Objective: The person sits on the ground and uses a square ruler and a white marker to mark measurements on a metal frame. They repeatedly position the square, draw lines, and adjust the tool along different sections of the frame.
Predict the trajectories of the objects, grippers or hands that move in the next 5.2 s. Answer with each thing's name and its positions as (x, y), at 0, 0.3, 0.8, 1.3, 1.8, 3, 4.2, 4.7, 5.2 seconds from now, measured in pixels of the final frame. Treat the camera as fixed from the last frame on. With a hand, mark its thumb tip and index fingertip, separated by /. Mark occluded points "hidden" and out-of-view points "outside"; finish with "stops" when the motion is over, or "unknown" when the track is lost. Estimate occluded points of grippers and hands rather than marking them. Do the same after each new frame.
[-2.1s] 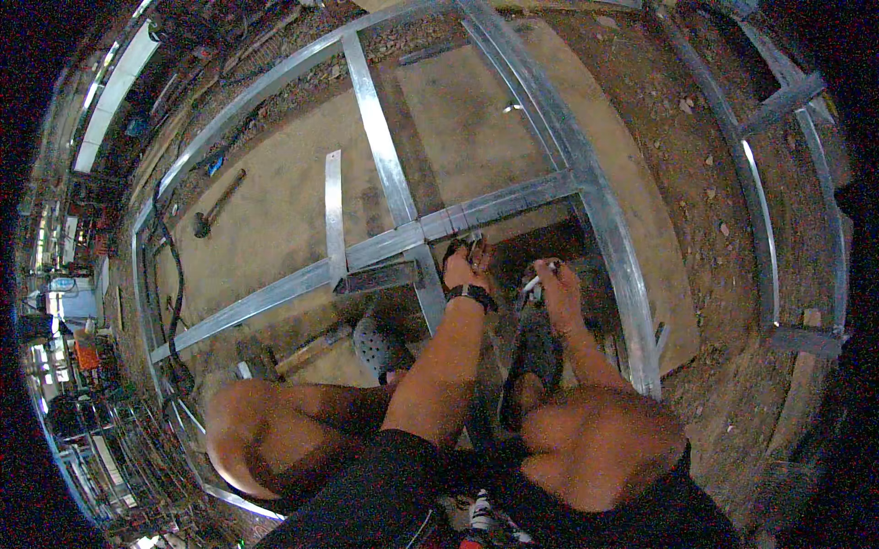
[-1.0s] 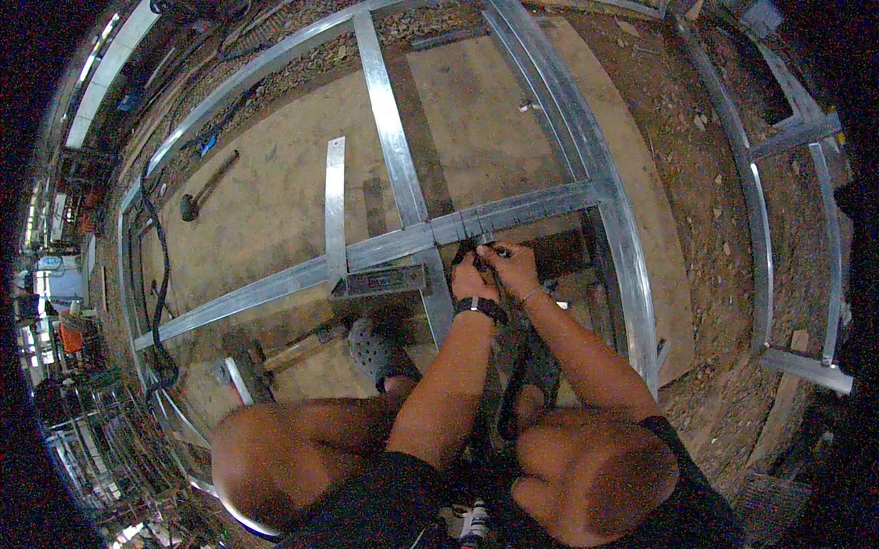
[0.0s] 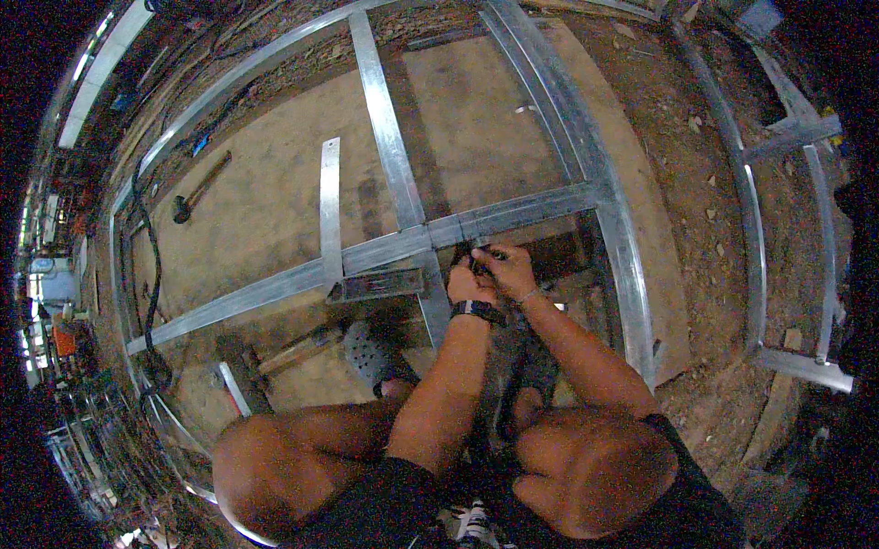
left hand: (479, 266)/(474, 261) (481, 262)/(477, 261) (467, 256)/(475, 256) (462, 255)/(473, 254) (473, 266)/(477, 260) (464, 254)/(474, 257) (470, 256)/(479, 262) (487, 263)/(479, 260) (468, 257)/(474, 256)

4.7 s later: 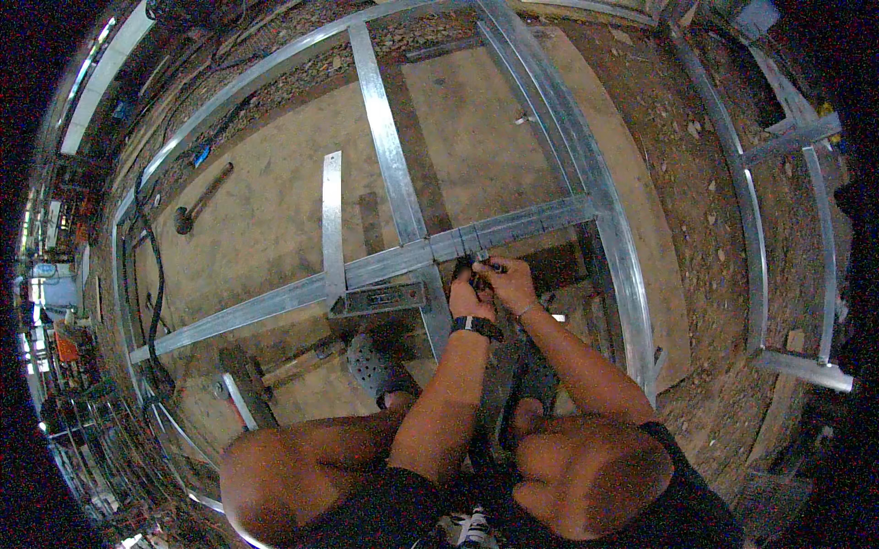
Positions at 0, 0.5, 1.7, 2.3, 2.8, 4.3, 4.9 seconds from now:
left hand: (485, 276)/(477, 274) (465, 270)/(471, 269) (472, 269)/(474, 270) (481, 273)/(478, 272) (471, 268)/(476, 272) (491, 253)/(481, 252) (497, 249)/(483, 252)

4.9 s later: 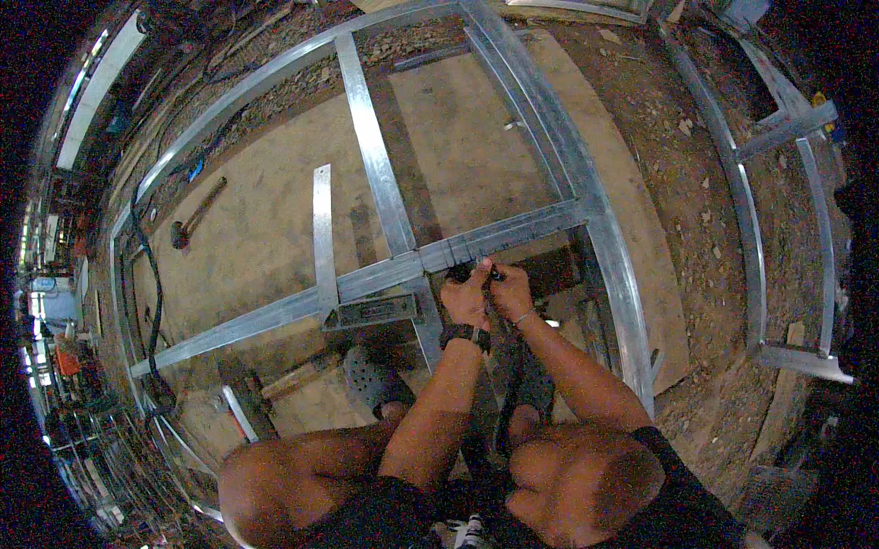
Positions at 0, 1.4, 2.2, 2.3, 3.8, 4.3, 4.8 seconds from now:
white marker pen: (497, 276) (569, 288) (472, 285) (471, 283) (528, 249) (522, 236) (516, 241)
left hand: (488, 261)/(474, 263) (483, 262)/(464, 282) (467, 284)/(471, 290) (466, 283)/(469, 288) (483, 267)/(474, 277) (480, 262)/(468, 278) (478, 264)/(465, 280)
right hand: (483, 280)/(481, 269) (587, 264)/(565, 266) (468, 292)/(465, 274) (467, 292)/(463, 273) (507, 250)/(513, 239) (491, 247)/(506, 242) (489, 251)/(503, 247)

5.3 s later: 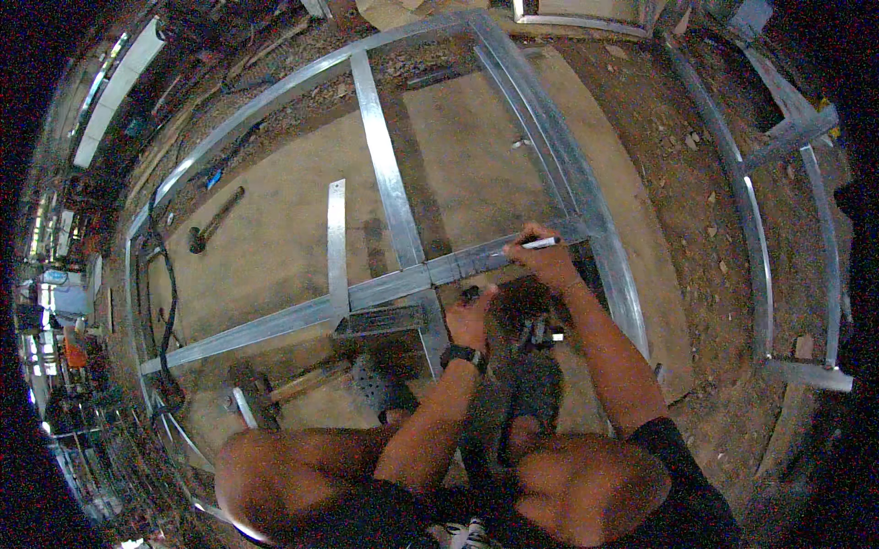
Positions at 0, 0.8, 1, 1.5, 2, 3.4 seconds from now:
metal try square: (338, 280) (338, 280) (338, 280) (327, 262) (460, 207) (484, 226)
white marker pen: (536, 244) (536, 233) (535, 234) (573, 240) (580, 298) (568, 305)
small black tape measure: (468, 295) (435, 373) (410, 370) hidden hidden hidden
left hand: (497, 289)/(481, 291) (448, 374)/(436, 362) (422, 362)/(401, 354) (362, 300)/(342, 293) (481, 297)/(473, 270) (433, 278)/(449, 253)
right hand: (504, 251)/(516, 251) (506, 239)/(515, 236) (505, 236)/(513, 235) (575, 226)/(546, 223) (563, 282)/(564, 259) (553, 292)/(554, 277)

